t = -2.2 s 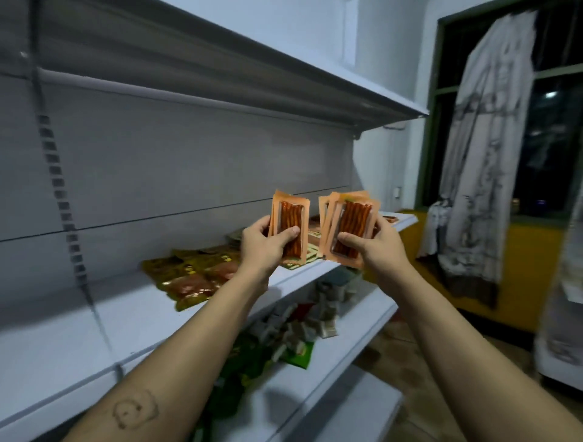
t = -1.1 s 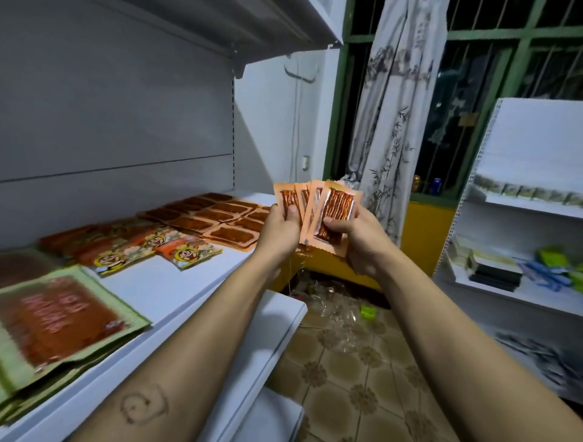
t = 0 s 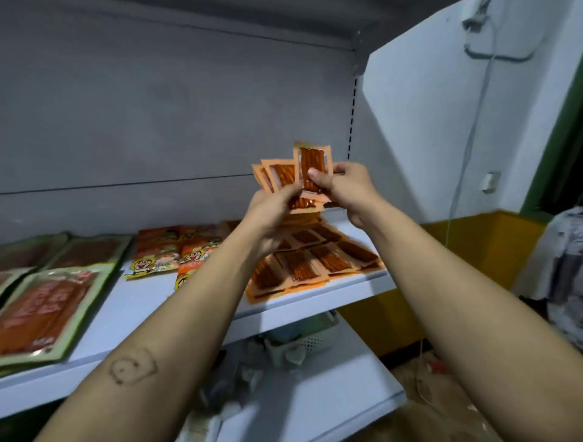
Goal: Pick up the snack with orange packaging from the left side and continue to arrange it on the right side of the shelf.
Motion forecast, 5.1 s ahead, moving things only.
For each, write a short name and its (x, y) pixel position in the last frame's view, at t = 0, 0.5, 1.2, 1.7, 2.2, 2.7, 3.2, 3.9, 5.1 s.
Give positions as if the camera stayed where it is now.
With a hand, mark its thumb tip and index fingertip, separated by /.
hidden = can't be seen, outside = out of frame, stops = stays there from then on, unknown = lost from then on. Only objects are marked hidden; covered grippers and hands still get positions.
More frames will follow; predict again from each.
stack of orange snack packets: (281, 180) (274, 198) (267, 210) (211, 205) (199, 221) (183, 232) (196, 216) (237, 214) (292, 209)
orange spicy strip packet: (312, 170) (327, 221) (324, 228) hidden hidden hidden hidden hidden hidden
orange spicy strip packet: hidden hidden hidden (227, 206) (244, 220) (266, 266) (281, 269) stops
orange spicy strip packet: hidden hidden hidden hidden hidden (206, 227) (222, 214) (294, 255) (334, 259)
left hand: (303, 188)/(307, 189) (285, 197)/(283, 200) (282, 209)/(273, 210) (235, 209)/(233, 206) (228, 233)/(225, 224) (208, 237)/(201, 229) (226, 222)/(214, 216) (256, 216)/(249, 213) (300, 218)/(301, 215)
right hand: (307, 173)/(314, 175) (327, 214)/(332, 218) (319, 211)/(324, 211) (240, 223)/(239, 208) (243, 222)/(249, 232) (260, 261)/(273, 270) (255, 223)/(263, 217) (297, 258)/(294, 240) (328, 228)/(332, 214)

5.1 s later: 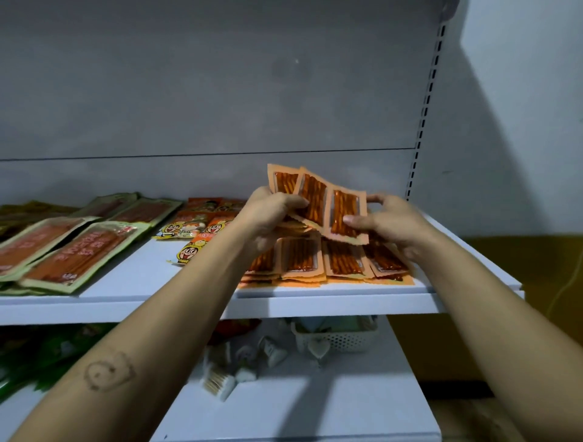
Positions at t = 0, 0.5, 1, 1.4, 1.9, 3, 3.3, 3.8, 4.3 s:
stack of orange snack packets: (298, 193) (292, 206) (331, 188) (329, 227) (336, 230) (257, 159) (244, 162) (248, 173) (244, 166)
orange spicy strip packet: (345, 214) (345, 255) stops
orange spicy strip packet: hidden (309, 210) (363, 199) (387, 245) (385, 252) stops
orange spicy strip packet: hidden hidden hidden hidden hidden (306, 171) (274, 195) (270, 209) (262, 203)
orange spicy strip packet: hidden hidden hidden hidden hidden (268, 163) (256, 167) (261, 178) (263, 171)
left hand: (306, 205)/(309, 202) (305, 215)/(305, 208) (357, 203)/(348, 195) (330, 224)/(337, 225) (339, 227)/(336, 228) (263, 168)/(255, 156) (248, 168)/(237, 156) (255, 174)/(245, 167) (262, 175)/(256, 163)
right hand: (342, 222)/(353, 205) (338, 258)/(337, 239) (357, 197)/(365, 181) (386, 239)/(375, 222) (383, 246)/(373, 235) (302, 176)/(310, 161) (274, 193)/(278, 187) (266, 205)/(272, 196) (263, 164)/(260, 165)

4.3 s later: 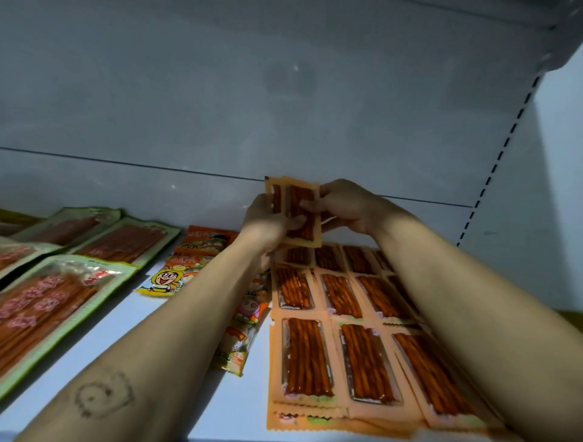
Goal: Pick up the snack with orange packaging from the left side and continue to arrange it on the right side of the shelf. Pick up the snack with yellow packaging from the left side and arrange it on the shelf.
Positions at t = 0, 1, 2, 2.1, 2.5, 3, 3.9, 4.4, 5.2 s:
stack of orange snack packets: (281, 204) (305, 254) (313, 259) (314, 259) hidden hidden hidden hidden hidden
orange spicy strip packet: (302, 213) (355, 221) (347, 261) (347, 261) hidden hidden hidden hidden hidden
left hand: (302, 219)/(293, 201) (319, 242)/(313, 228) (328, 244)/(322, 227) (314, 240)/(303, 216) (170, 304)/(141, 255) outside unknown
right hand: (303, 203)/(298, 204) (360, 221)/(361, 220) (344, 243)/(352, 206) (332, 244)/(343, 195) (214, 299)/(227, 232) outside unknown

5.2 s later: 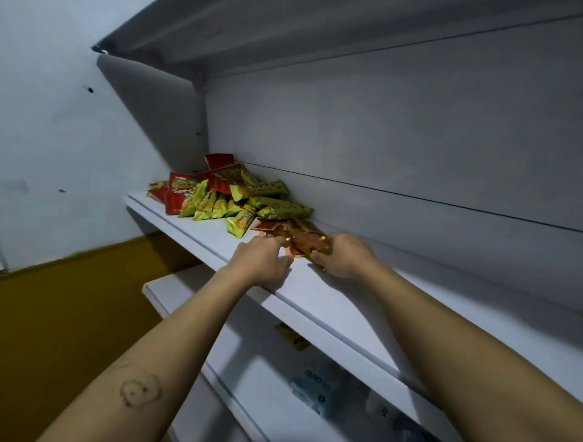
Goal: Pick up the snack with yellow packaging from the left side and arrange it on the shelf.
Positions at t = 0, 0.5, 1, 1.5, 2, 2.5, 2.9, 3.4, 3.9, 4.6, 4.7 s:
golden yellow snack pouch: (308, 239) (347, 225) (341, 237) (322, 225) (324, 203) (310, 193) (418, 210) outside hidden hidden hidden
left hand: (293, 258)/(286, 242) (303, 214)/(306, 212) (318, 246)/(312, 243) (303, 222)/(294, 202) (302, 214)/(307, 204) (295, 221)/(301, 204) (397, 219)/(389, 200) outside outside unknown
right hand: (308, 253)/(324, 244) (352, 229)/(352, 227) (339, 238)/(347, 241) (345, 231)/(333, 216) (328, 211)/(360, 183) (302, 197)/(302, 215) (418, 217)/(415, 212) outside unknown

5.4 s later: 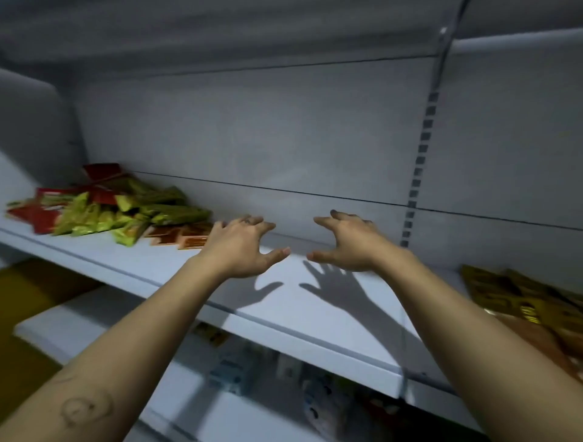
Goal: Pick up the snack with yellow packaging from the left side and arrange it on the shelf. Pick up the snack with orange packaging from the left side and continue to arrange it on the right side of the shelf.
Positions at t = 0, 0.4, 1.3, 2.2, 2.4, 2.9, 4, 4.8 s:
bunch of orange snack packets: (193, 241) (193, 241) (198, 227) (218, 231) (219, 231) (228, 220) (222, 251) (241, 229)
few orange snack packets: (178, 227) (178, 227) (178, 227) (182, 220) (182, 223) (181, 215) (184, 213) (191, 212)
left hand: (290, 247)/(275, 219) (148, 251)/(142, 234) (173, 222)/(161, 226) (193, 229)/(187, 230) (192, 229)/(172, 222) (198, 229)/(198, 220) (208, 224)/(208, 204) (217, 225)/(217, 214)
right hand: (306, 253)/(314, 212) (175, 254)/(188, 228) (193, 230)/(200, 225) (211, 227)/(221, 230) (209, 230)/(218, 229) (221, 211)/(229, 211) (211, 245)/(225, 245) (230, 226)/(258, 207)

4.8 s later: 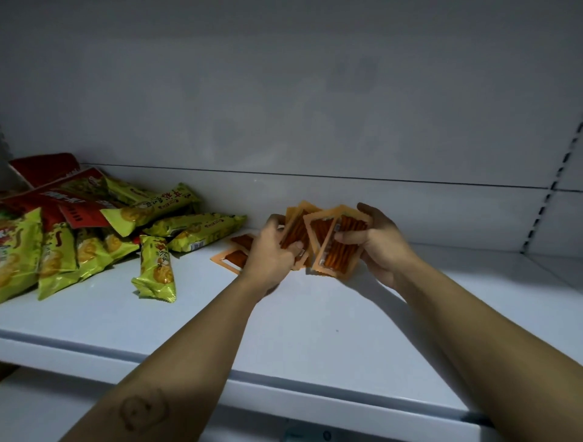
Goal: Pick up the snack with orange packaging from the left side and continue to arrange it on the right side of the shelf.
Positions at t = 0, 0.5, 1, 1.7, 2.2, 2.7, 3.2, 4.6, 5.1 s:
bunch of orange snack packets: (338, 242) (328, 237) (322, 238) (332, 242) (342, 250) (335, 257) (333, 248) (337, 243) (333, 246)
few orange snack packets: (297, 232) (306, 222) (306, 233) hidden hidden hidden hidden hidden hidden
pair of orange snack packets: (236, 255) (236, 255) (236, 255) (261, 249) (291, 269) (293, 275) (292, 264) (291, 280) (284, 267)
left hand: (299, 241)/(297, 224) (313, 228)/(310, 217) (313, 260)/(311, 225) (285, 251)/(256, 249) (297, 254)/(268, 246) (307, 254)/(293, 233) (304, 250)/(301, 218) (308, 279)/(286, 277) (285, 242)/(279, 250)
right hand: (333, 243)/(353, 207) (321, 246)/(334, 219) (308, 250)/(331, 210) (320, 233)/(325, 233) (330, 239)/(334, 240) (317, 246)/(319, 249) (322, 238)/(316, 233) (328, 234)/(324, 226) (324, 236)/(321, 226)

